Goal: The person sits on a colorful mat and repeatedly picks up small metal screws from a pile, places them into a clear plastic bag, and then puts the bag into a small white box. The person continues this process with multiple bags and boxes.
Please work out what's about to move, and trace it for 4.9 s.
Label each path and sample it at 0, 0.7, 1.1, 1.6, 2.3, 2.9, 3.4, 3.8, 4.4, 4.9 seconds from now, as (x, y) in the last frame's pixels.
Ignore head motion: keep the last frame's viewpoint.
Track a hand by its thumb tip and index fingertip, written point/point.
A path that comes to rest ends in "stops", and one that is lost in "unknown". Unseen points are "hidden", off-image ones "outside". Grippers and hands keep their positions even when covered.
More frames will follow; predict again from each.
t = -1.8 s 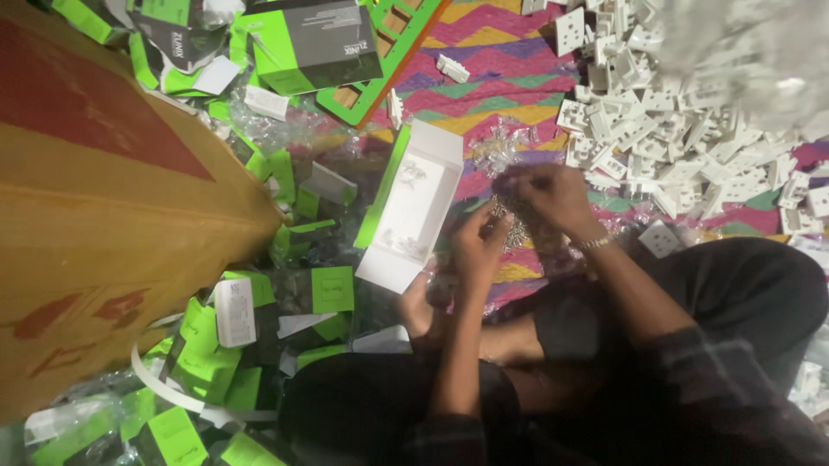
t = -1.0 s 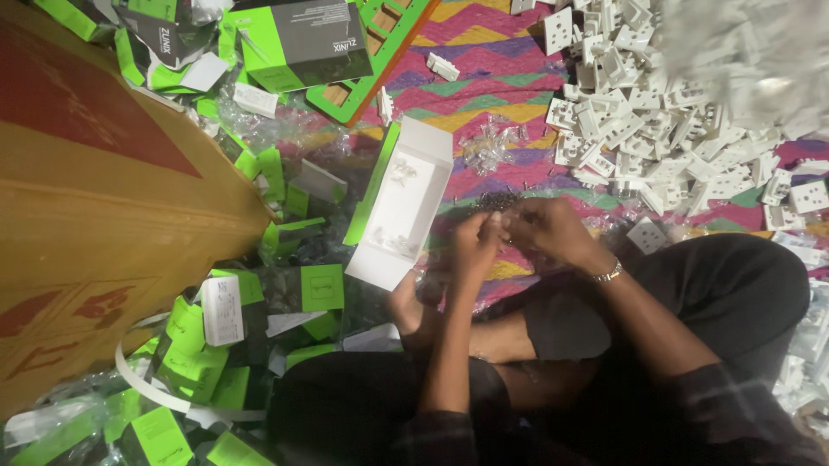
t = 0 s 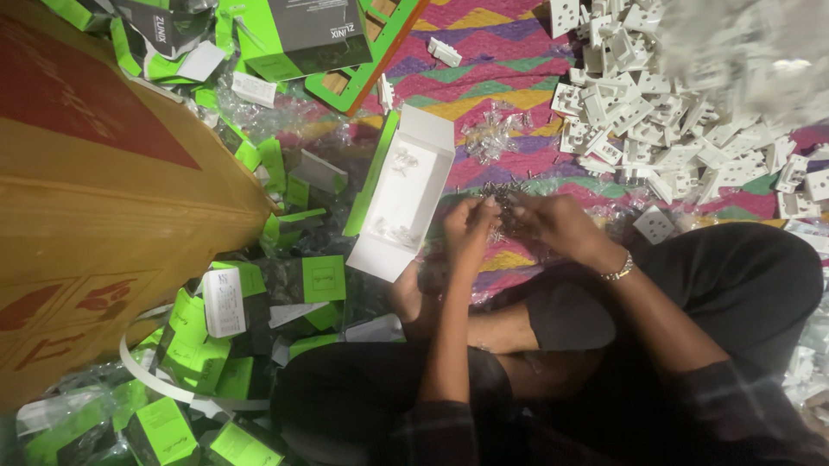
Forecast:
small clear plastic bag: (492, 205) (498, 211) (503, 210) (501, 205) (508, 206) (509, 203) (489, 207) (487, 207) (502, 214) (494, 202)
small metal screws: (510, 207) (505, 211) (508, 203) (511, 191) (515, 197) (518, 186) (518, 175) (496, 206) (521, 174) (500, 197)
left hand: (491, 201)/(493, 205) (498, 211)/(501, 201) (501, 217)/(505, 204) (501, 210)/(493, 194) (506, 211)/(505, 209) (505, 213)/(507, 206) (483, 209)/(486, 205) (486, 208)/(489, 203) (506, 213)/(506, 207) (496, 211)/(495, 195)
right hand: (517, 214)/(510, 195) (506, 219)/(502, 211) (514, 212)/(515, 213) (504, 204)/(502, 213) (508, 198)/(513, 208) (516, 189)/(518, 204) (523, 178)/(513, 181) (495, 217)/(494, 221) (523, 174)/(518, 189) (502, 201)/(485, 190)

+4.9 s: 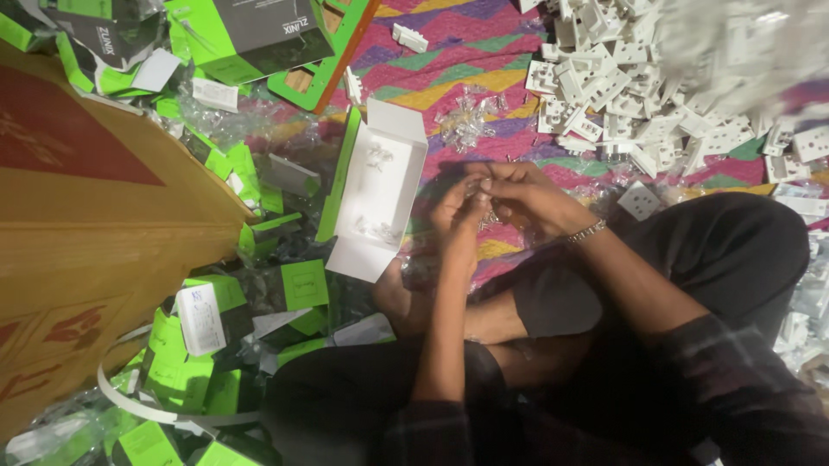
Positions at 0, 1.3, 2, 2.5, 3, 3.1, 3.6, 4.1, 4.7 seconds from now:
small clear plastic bag: (481, 188) (451, 211) (452, 211) (450, 210) (448, 212) (457, 221) hidden hidden hidden
small metal screws: (486, 183) hidden (486, 173) (452, 199) (454, 204) (465, 205) hidden hidden hidden
left hand: (483, 196)/(481, 180) (459, 209)/(460, 213) (454, 211)/(455, 217) (443, 207)/(450, 210) (442, 212)/(453, 214) (444, 219)/(465, 216) (527, 288)/(510, 257) outside outside
right hand: (488, 187)/(469, 176) (494, 156)/(491, 174) (485, 190)/(470, 172) (454, 215)/(438, 199) (456, 219)/(451, 213) (468, 219)/(465, 211) (608, 148)/(623, 131) (591, 130)/(599, 120) (573, 150)/(579, 128)

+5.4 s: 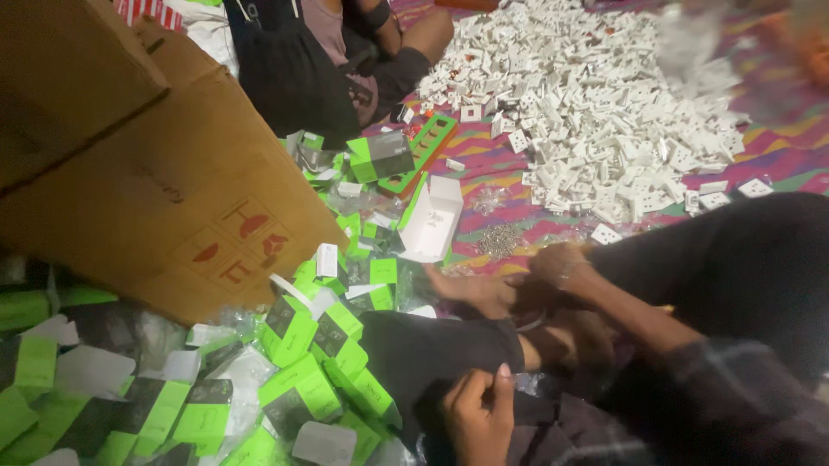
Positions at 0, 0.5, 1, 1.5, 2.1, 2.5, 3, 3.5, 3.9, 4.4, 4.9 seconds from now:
small clear plastic bag: hidden hidden hidden hidden hidden hidden (507, 277) (495, 298) (491, 296) (498, 292) (507, 284)
small metal screws: hidden hidden hidden hidden (528, 284) (526, 233) (534, 261) (506, 283) (502, 288) (520, 280) (516, 274)
left hand: (505, 370)/(496, 390) (526, 333)/(513, 326) (536, 345)/(524, 354) (503, 387)/(487, 394) (504, 300)/(497, 303) (515, 276)/(514, 281) (515, 274)/(505, 268) (491, 302)/(495, 301) (487, 303)/(487, 300) (493, 296)/(490, 293) (503, 292)/(504, 288)
right hand: (522, 287)/(540, 276) (557, 348)/(590, 340) (550, 356)/(575, 346) (522, 295)/(515, 279) (522, 295)/(517, 288) (524, 243)/(523, 233) (536, 260)/(539, 268) (504, 287)/(503, 291) (502, 292)/(500, 298) (522, 290)/(518, 295) (514, 280)/(513, 286)

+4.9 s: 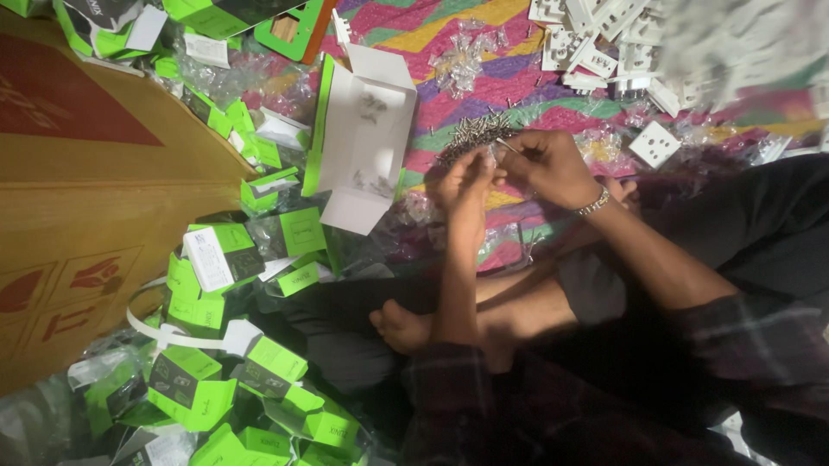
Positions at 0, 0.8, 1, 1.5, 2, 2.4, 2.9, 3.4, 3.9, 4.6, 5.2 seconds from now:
small clear plastic bag: (494, 154) (479, 165) (479, 166) (486, 174) (470, 164) (475, 163) (507, 149) (528, 227) (457, 156) stops
small metal screws: (506, 145) (487, 167) (489, 173) (496, 172) (485, 164) (486, 160) (518, 140) (615, 72) (530, 99) (494, 135) (489, 138)
left hand: (487, 162)/(489, 152) (472, 160)/(476, 156) (469, 158)/(476, 157) (483, 172)/(487, 168) (471, 165)/(472, 155) (474, 161)/(483, 166) (499, 159)/(503, 162) (526, 212)/(533, 208) (460, 156)/(452, 141) (456, 150)/(443, 140) (458, 147)/(446, 137)
right hand: (503, 156)/(501, 161) (495, 177)/(497, 181) (497, 182)/(496, 181) (491, 176)/(498, 176) (470, 173)/(460, 158) (474, 163)/(467, 169) (506, 143)/(500, 159) (572, 53)/(560, 83) (513, 96)/(512, 122) (481, 144)/(493, 160) (478, 151)/(483, 155)

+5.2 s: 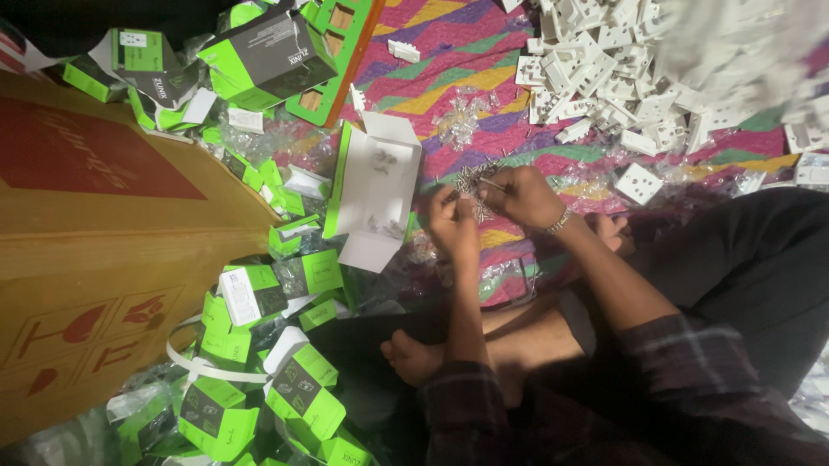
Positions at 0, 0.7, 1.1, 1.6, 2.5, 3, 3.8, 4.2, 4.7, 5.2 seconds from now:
small clear plastic bag: hidden hidden (437, 142) (431, 139) (460, 159) (505, 202) (503, 199) (506, 202) (517, 199) (521, 202)
small metal screws: (492, 184) (670, 179) (624, 179) (599, 172) (588, 149) (519, 192) (514, 200) (517, 203) (522, 188) (527, 190)
left hand: (465, 194)/(453, 184) (475, 171)/(466, 156) (440, 157)/(436, 139) (434, 140)/(432, 140) (466, 162)/(469, 172) (507, 208)/(504, 192) (504, 197)/(509, 195) (507, 201)/(511, 199) (520, 206)/(523, 202) (526, 214)/(534, 211)
right hand: (483, 196)/(488, 200) (648, 190)/(644, 166) (597, 182)/(591, 156) (591, 185)/(584, 164) (576, 169)/(580, 148) (515, 200)/(513, 204) (520, 213)/(513, 198) (519, 211)/(518, 212) (521, 200)/(512, 189) (526, 183)/(523, 195)

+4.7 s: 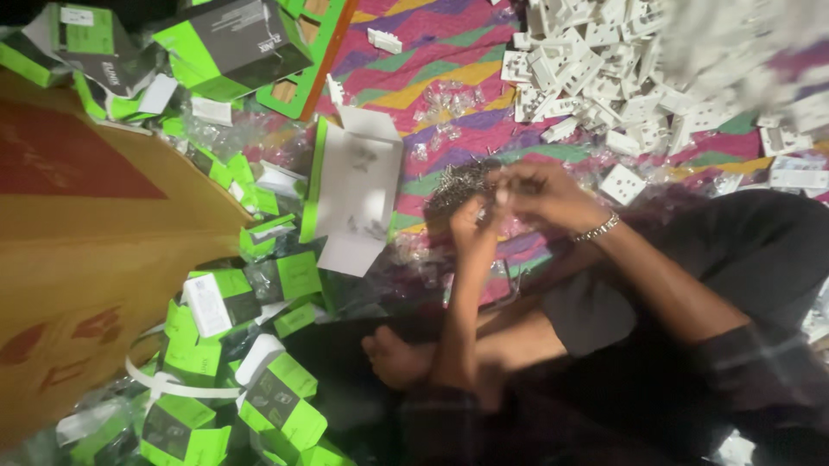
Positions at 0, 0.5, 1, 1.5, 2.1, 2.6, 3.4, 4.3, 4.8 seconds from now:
small clear plastic bag: (499, 197) (503, 199) (490, 212) (497, 201) (472, 200) (456, 200) (460, 205) (477, 218) (474, 202)
small metal screws: (504, 185) (509, 187) (489, 204) (498, 193) (485, 182) (474, 170) (487, 171) (482, 184) (479, 192)
left hand: (502, 204)/(505, 199) (507, 212)/(515, 209) (495, 214)/(497, 198) (500, 205)/(507, 214) (469, 209)/(472, 206) (455, 195)/(457, 193) (464, 202)/(460, 195) (453, 193)/(482, 182) (466, 199)/(470, 184)
right hand: (504, 198)/(494, 186) (508, 180)/(505, 192) (487, 206)/(477, 208) (495, 198)/(496, 214) (483, 183)/(484, 197) (465, 178)/(475, 196) (473, 188)/(476, 193) (578, 146)/(604, 90) (485, 200)/(473, 188)

